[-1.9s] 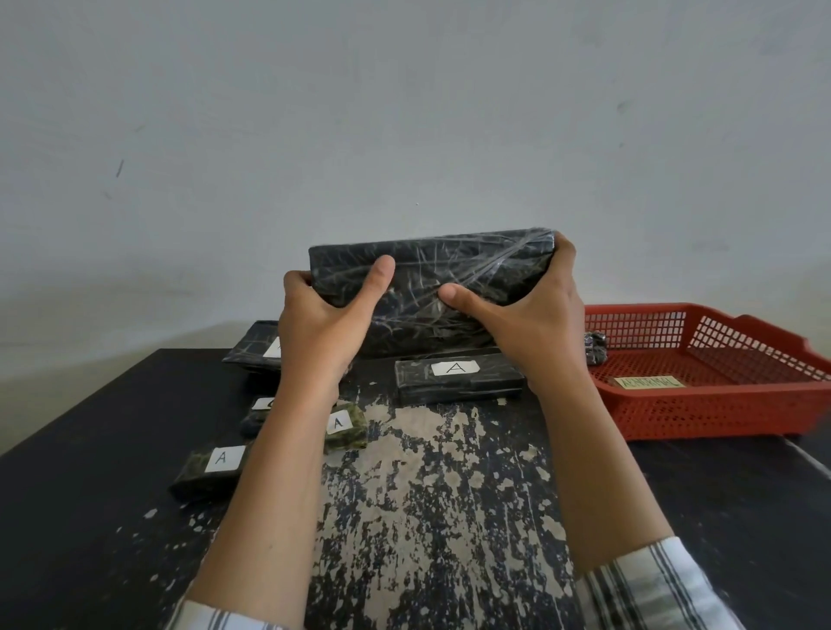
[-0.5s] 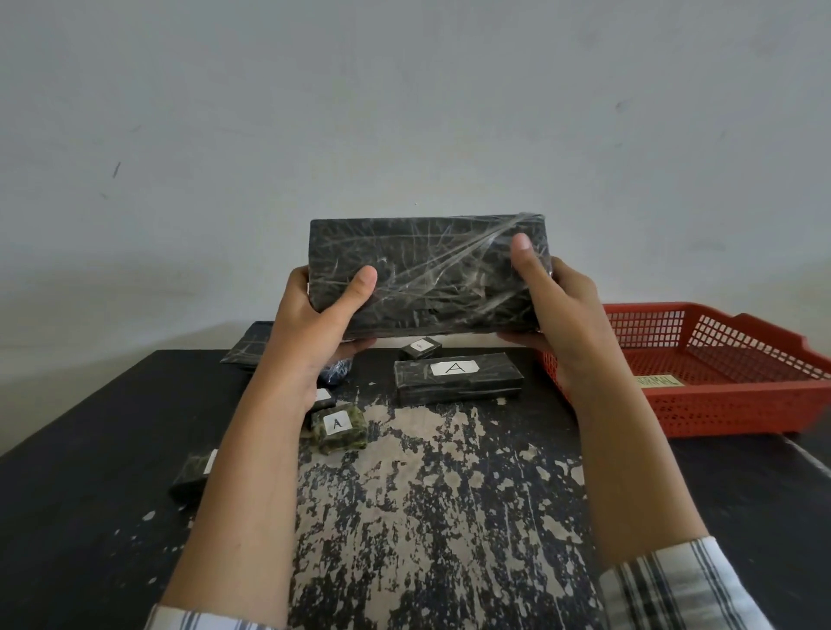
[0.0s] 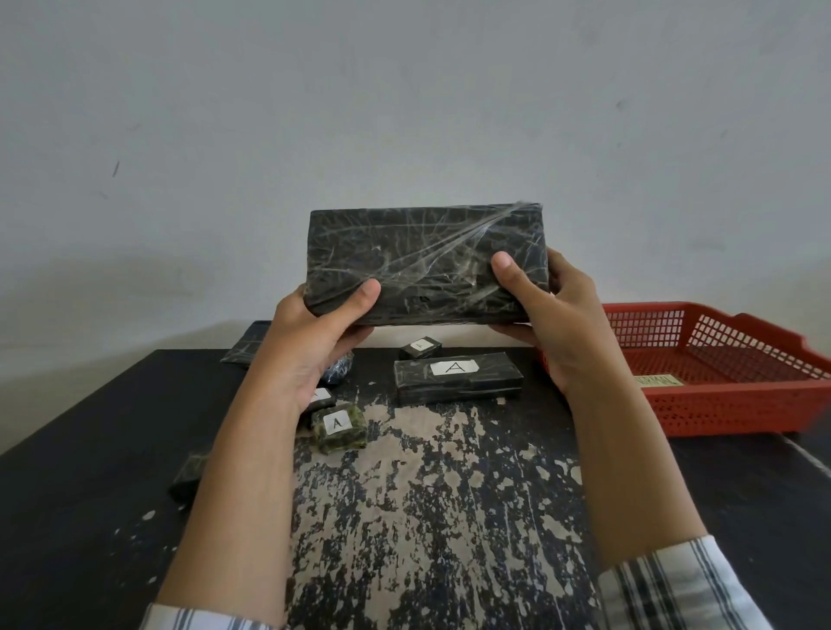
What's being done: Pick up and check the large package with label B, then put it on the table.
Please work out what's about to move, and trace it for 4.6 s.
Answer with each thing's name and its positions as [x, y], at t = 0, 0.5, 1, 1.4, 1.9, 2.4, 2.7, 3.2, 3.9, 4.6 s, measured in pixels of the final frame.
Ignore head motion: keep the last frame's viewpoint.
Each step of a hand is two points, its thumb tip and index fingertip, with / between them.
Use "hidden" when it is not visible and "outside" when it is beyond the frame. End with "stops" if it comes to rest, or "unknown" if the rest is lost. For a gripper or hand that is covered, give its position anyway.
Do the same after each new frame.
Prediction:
large black package labeled B: [426, 264] [420, 269] [440, 276] [429, 271] [435, 278] [436, 287] [432, 276] [428, 277] [428, 270] [422, 262]
left hand: [375, 286]/[364, 280] [376, 283]/[354, 280] [395, 259]/[374, 271] [376, 253]/[338, 256] [395, 264]/[354, 251] [401, 259]/[356, 253] [366, 253]/[350, 258] [361, 250]/[344, 250] [383, 287]/[347, 251] [352, 258]/[353, 264]
right hand: [493, 254]/[509, 244] [473, 304]/[504, 242] [468, 303]/[544, 233] [464, 255]/[524, 224] [452, 276]/[530, 238] [460, 259]/[531, 248] [480, 239]/[516, 230] [472, 267]/[512, 233] [521, 246]/[521, 225] [464, 305]/[514, 227]

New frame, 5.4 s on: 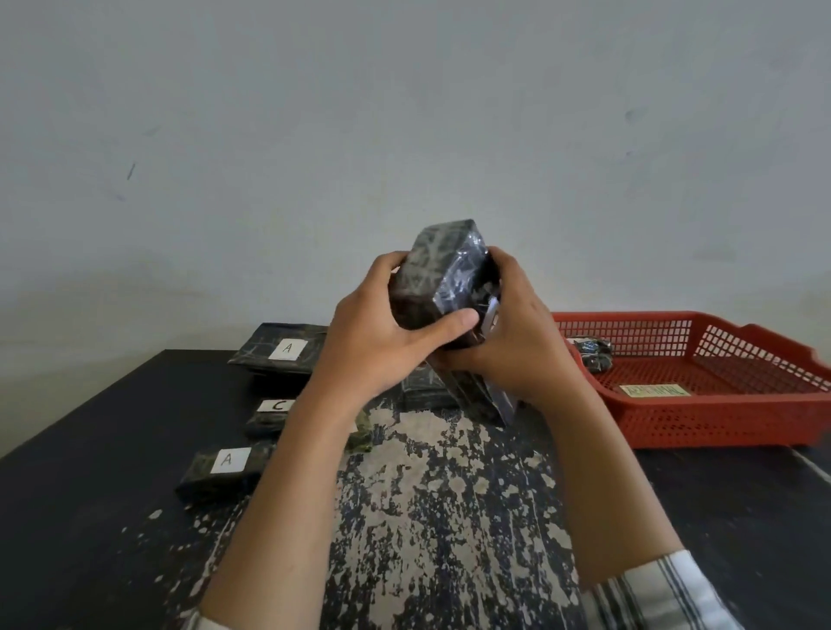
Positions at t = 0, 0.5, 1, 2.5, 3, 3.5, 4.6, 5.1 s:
large black package labeled B: [454, 312] [438, 307] [448, 302] [465, 308] [443, 315] [430, 302] [450, 298] [453, 307]
left hand: [478, 313]/[423, 250] [475, 366]/[427, 234] [471, 370]/[439, 223] [481, 354]/[458, 252] [384, 242]/[431, 288] [417, 322]/[413, 280] [448, 394]/[434, 244] [468, 345]/[440, 249]
right hand: [426, 352]/[478, 246] [464, 363]/[456, 247] [437, 334]/[450, 257] [477, 256]/[479, 269] [451, 342]/[456, 280] [461, 255]/[446, 242] [453, 340]/[451, 254] [451, 308]/[456, 260]

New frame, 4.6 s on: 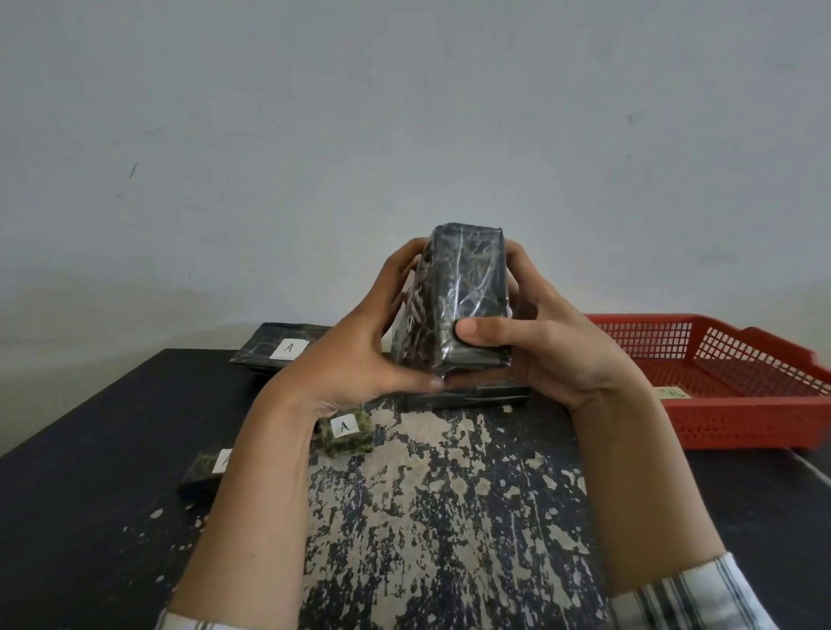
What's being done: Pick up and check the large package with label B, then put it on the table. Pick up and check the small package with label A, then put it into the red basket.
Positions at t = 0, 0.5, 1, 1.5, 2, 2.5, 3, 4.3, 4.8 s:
large black package labeled B: [454, 299] [458, 307] [463, 313] [428, 293] [439, 297] [525, 397] [781, 537] [770, 505] [770, 505]
small green package labeled A: [345, 431] [345, 431] [345, 431] [345, 431] [345, 431] [345, 431] [345, 431] [345, 431] [370, 421]
left hand: [451, 394]/[438, 245] [472, 346]/[444, 250] [476, 342]/[442, 260] [421, 283]/[414, 258] [425, 347]/[423, 271] [457, 422]/[458, 393] [548, 496]/[563, 478] [356, 448]/[337, 389] [384, 438]/[370, 393]
right hand: [458, 340]/[455, 255] [455, 308]/[460, 261] [470, 279]/[474, 272] [507, 238]/[464, 219] [468, 231]/[422, 285] [532, 438]/[524, 311] outside/[687, 432] [444, 459]/[421, 446] [404, 411]/[407, 395]

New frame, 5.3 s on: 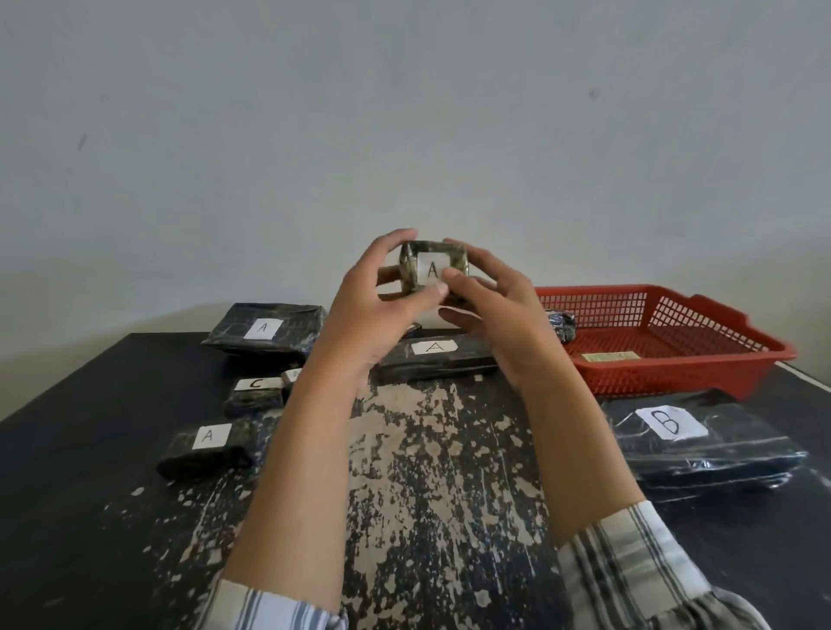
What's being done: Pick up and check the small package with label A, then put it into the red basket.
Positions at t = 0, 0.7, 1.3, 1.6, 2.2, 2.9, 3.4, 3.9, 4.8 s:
small green package labeled A: [434, 268] [446, 265] [439, 268] [441, 271] [447, 265] [440, 258] [444, 254] [445, 254] [448, 264]
left hand: [446, 284]/[422, 230] [437, 269]/[434, 227] [427, 259]/[427, 252] [430, 250]/[432, 253] [438, 270]/[435, 259] [437, 243]/[444, 263] [442, 248]/[440, 247] [435, 251]/[437, 251] [448, 271]/[439, 250]
right hand: [446, 272]/[443, 245] [449, 271]/[453, 235] [457, 254]/[444, 261] [456, 256]/[443, 260] [453, 274]/[453, 249] [454, 281]/[452, 239] [453, 263]/[447, 233] [464, 251]/[454, 231] [458, 292]/[458, 239]

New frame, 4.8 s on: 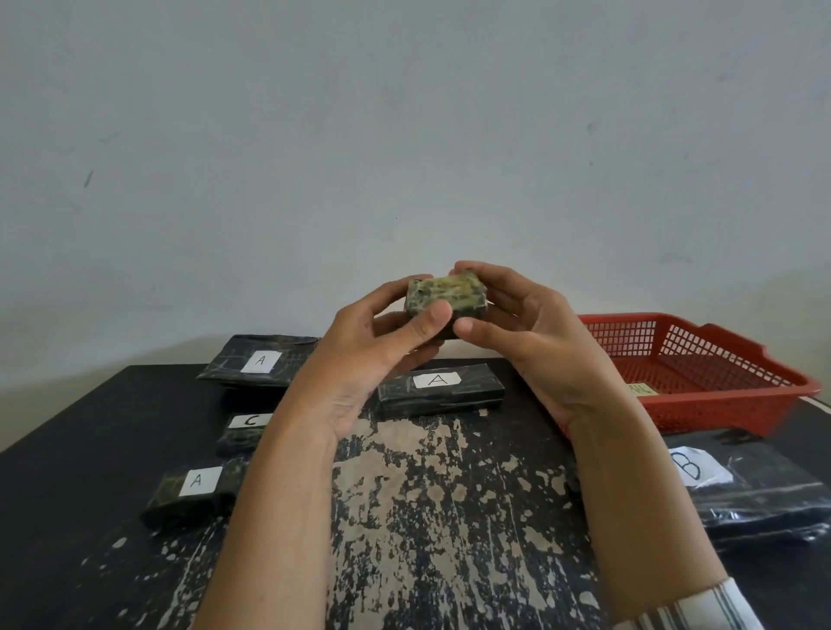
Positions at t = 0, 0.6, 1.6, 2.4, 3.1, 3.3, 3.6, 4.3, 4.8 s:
small green package labeled A: [447, 303] [447, 299] [453, 312] [446, 306] [447, 304] [447, 298] [445, 309] [444, 314] [443, 324]
left hand: [446, 311]/[438, 286] [444, 312]/[432, 262] [441, 300]/[437, 294] [440, 289]/[440, 310] [442, 300]/[436, 304] [441, 304]/[435, 296] [448, 292]/[441, 299] [441, 304]/[442, 300] [447, 310]/[444, 303]
right hand: [458, 331]/[458, 274] [457, 311]/[452, 287] [468, 302]/[460, 292] [454, 325]/[453, 283] [463, 297]/[457, 274] [458, 302]/[470, 261] [449, 346]/[456, 259] [447, 327]/[441, 284] [458, 326]/[445, 287]

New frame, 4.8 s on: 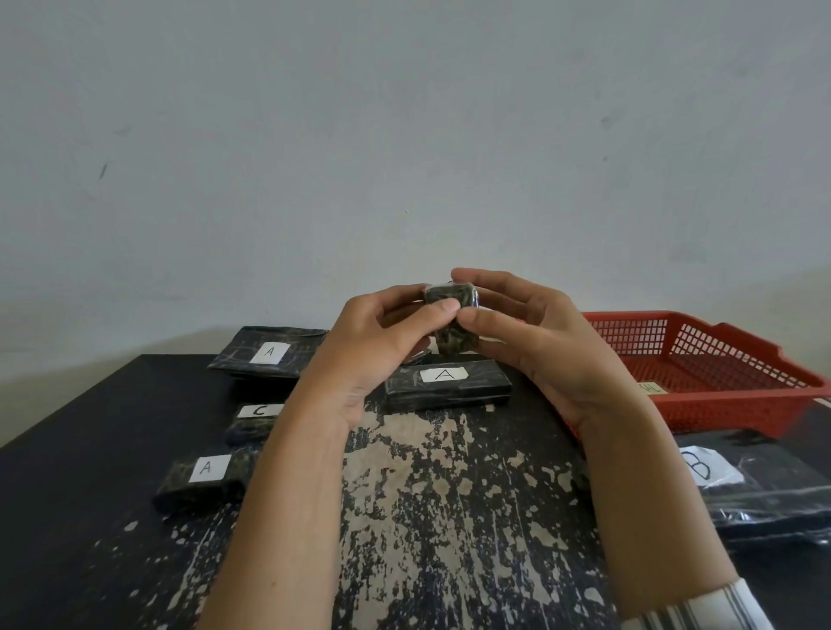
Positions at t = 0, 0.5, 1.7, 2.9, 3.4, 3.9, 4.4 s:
small green package labeled A: [452, 317] [452, 308] [468, 308] [459, 299] [461, 308] [449, 302] [450, 337]
left hand: [456, 303]/[453, 296] [455, 346]/[444, 285] [471, 330]/[462, 268] [471, 346]/[453, 272] [472, 333]/[459, 273] [475, 341]/[445, 280] [445, 361]/[435, 252]
right hand: [467, 319]/[454, 280] [470, 299]/[459, 267] [466, 304]/[460, 286] [465, 302]/[461, 271] [471, 292]/[462, 270] [480, 310]/[460, 273] [472, 353]/[412, 290]

